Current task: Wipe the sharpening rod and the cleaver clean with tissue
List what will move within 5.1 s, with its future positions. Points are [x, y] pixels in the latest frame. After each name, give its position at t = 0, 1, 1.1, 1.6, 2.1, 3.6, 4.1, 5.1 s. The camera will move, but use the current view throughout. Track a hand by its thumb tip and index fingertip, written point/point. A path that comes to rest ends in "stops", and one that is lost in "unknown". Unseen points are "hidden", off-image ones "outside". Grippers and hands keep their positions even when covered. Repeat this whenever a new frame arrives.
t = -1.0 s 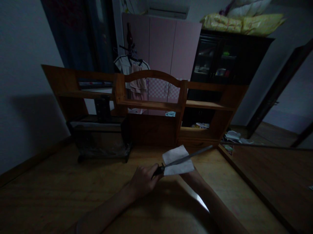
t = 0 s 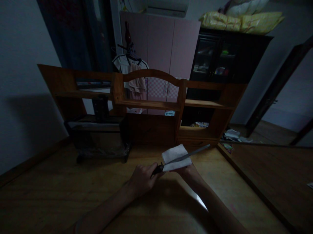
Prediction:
sharpening rod with black handle: [180, 159] [176, 152] [173, 151] [178, 160] [176, 160] [172, 152] [174, 154] [176, 158]
white tissue: [176, 159] [199, 141] [193, 143] [176, 155] [175, 155] hidden [172, 155] [188, 147]
right hand: [174, 165]/[172, 163] [197, 147]/[196, 147] [190, 150]/[190, 151] [176, 162]/[172, 161] [175, 161]/[172, 159] unknown

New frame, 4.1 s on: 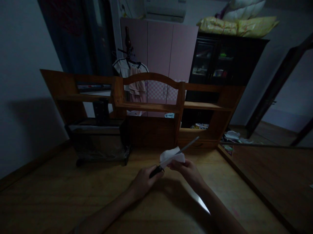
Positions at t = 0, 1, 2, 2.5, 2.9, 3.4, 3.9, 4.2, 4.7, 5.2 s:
sharpening rod with black handle: [174, 156] [176, 160] [173, 155] [176, 161] [177, 163] [177, 161] [180, 161] [172, 155] [169, 150] [176, 160]
white tissue: [172, 157] [188, 149] [197, 146] [173, 159] [173, 162] [177, 157] [207, 144] [206, 144] [179, 154] [173, 160]
right hand: [175, 163]/[171, 163] [188, 152]/[188, 155] [198, 148]/[199, 148] [175, 164]/[172, 163] [172, 169]/[171, 169] [176, 162]/[176, 164] [205, 146]/[206, 145] [204, 148]/[207, 147] [180, 162]/[177, 158] [173, 169]/[172, 168]

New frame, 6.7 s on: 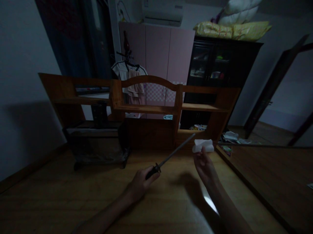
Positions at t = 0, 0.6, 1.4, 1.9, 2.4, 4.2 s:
sharpening rod with black handle: [171, 155] [174, 159] [175, 162] [177, 163] [170, 155] [176, 164]
white tissue: [203, 146] [173, 159] [187, 152] [203, 146] [193, 147] [198, 149]
left hand: [159, 173]/[158, 177] [160, 176]/[158, 178] [163, 177]/[162, 178] [163, 178]/[162, 177] [159, 172]/[158, 175] [163, 179]/[161, 175]
right hand: [203, 149]/[203, 149] [174, 168]/[173, 168] [185, 156]/[185, 159] [201, 149]/[202, 147] [193, 152]/[193, 149] [197, 151]/[196, 151]

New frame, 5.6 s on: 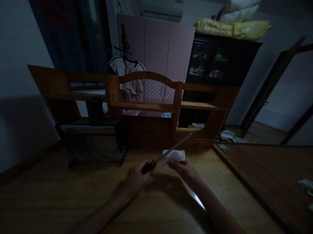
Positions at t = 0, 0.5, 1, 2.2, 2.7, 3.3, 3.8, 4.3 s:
sharpening rod with black handle: [167, 153] [173, 164] [173, 163] [173, 163] [174, 163] [173, 162] stops
white tissue: [174, 156] [167, 164] [168, 163] [166, 165] [168, 165] [178, 158] [192, 149] [201, 145]
left hand: [153, 167]/[152, 168] [152, 176]/[156, 172] [153, 175]/[155, 174] [158, 178]/[159, 177] [158, 180]/[160, 176] [159, 176]/[160, 177] [159, 175]/[160, 176] [157, 174]/[158, 175]
right hand: [172, 162]/[170, 160] [165, 171]/[164, 169] [165, 168]/[164, 168] [164, 173]/[164, 171] [165, 170]/[165, 169] [174, 162]/[175, 163] [189, 151]/[192, 149] [200, 147]/[201, 147]

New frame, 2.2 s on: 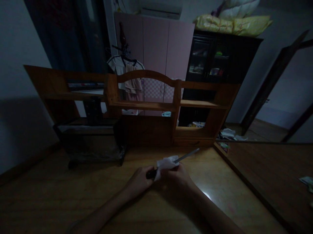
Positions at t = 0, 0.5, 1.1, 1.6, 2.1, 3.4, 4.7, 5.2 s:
sharpening rod with black handle: [173, 162] [174, 162] [173, 161] [172, 161] [173, 160] [171, 161] [168, 156] [169, 157]
white tissue: [166, 164] [168, 164] [178, 157] [192, 147] [201, 143] [170, 161] [168, 155] [165, 159]
left hand: [158, 178]/[159, 176] [158, 179]/[160, 176] [159, 175]/[160, 176] [159, 175]/[160, 176] [157, 174]/[158, 175] [156, 174]/[156, 175] [155, 171]/[157, 169] [155, 174]/[157, 169]
right hand: [164, 173]/[164, 170] [165, 170]/[165, 169] [174, 162]/[175, 163] [189, 150]/[192, 148] [200, 146]/[201, 146] [168, 165]/[168, 163] [172, 159]/[166, 161] [170, 161]/[166, 165]

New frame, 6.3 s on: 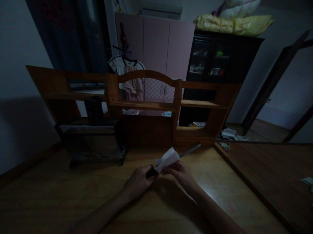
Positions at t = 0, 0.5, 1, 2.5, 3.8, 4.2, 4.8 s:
white tissue: [167, 159] [167, 158] [168, 158] [169, 159] [173, 157] [185, 148] hidden
right hand: [166, 168]/[164, 166] [166, 167]/[164, 166] [166, 165]/[165, 167] [166, 166]/[165, 168] [171, 160]/[169, 165] [183, 152]/[183, 154] unknown

